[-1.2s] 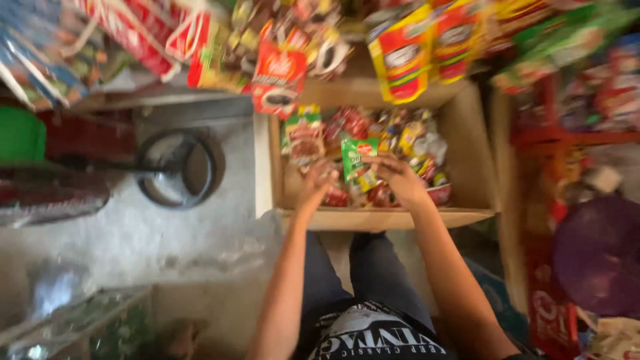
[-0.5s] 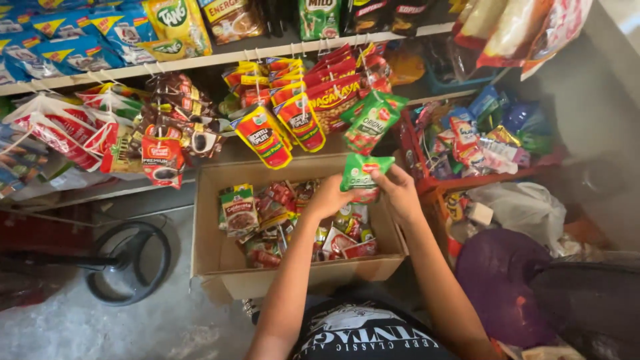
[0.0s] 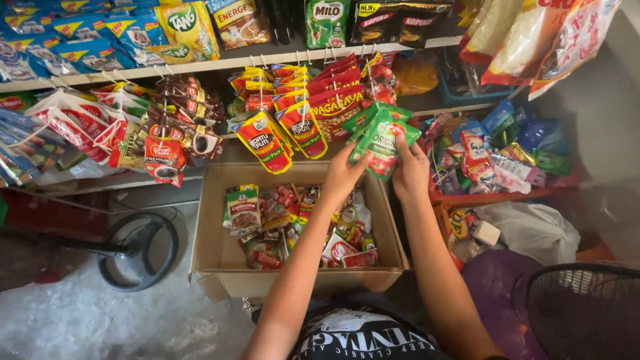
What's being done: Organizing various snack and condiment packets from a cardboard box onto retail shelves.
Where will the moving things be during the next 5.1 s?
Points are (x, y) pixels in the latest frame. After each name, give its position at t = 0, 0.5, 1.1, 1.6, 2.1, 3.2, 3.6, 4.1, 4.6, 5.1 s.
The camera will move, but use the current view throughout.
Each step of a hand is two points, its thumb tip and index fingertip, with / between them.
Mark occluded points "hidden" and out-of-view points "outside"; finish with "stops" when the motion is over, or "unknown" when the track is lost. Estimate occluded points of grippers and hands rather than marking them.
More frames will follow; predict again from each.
green Del Monte Original sauce pouch: (384, 143) (381, 142) (393, 124) stops
green and white pineapple Tidbits pouch: hidden hidden hidden hidden hidden (265, 230) (324, 198) (380, 147) stops
left hand: (371, 155)/(368, 143) (368, 156)/(365, 144) (355, 174)/(349, 158) (296, 228)/(298, 220) (261, 252)/(265, 250) (259, 230)/(254, 227) (312, 186)/(309, 173) (371, 170)/(366, 141) (367, 173)/(364, 142) (355, 194)/(352, 175)
right hand: (401, 137)/(396, 130) (397, 138)/(393, 132) (389, 172)/(394, 167) (311, 228)/(308, 226) (280, 248)/(276, 245) (280, 240)/(275, 235) (328, 205)/(329, 199) (388, 151)/(391, 142) (387, 148)/(390, 137) (397, 169)/(395, 163)

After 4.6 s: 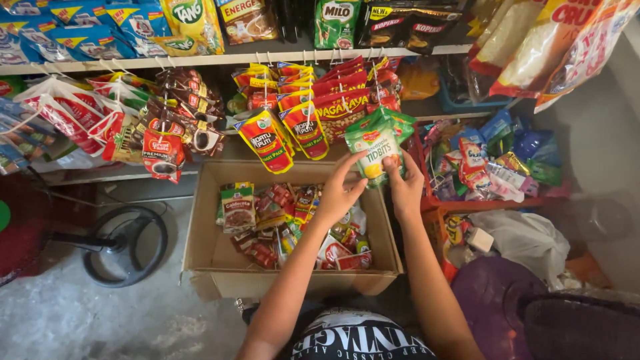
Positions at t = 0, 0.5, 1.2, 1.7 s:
left hand: (366, 183)/(364, 152) (353, 202)/(350, 182) (262, 242)/(261, 234) (253, 239)/(254, 233)
right hand: (386, 159)/(390, 147) (395, 178)/(394, 172) (291, 249)/(289, 246) (291, 245)/(289, 237)

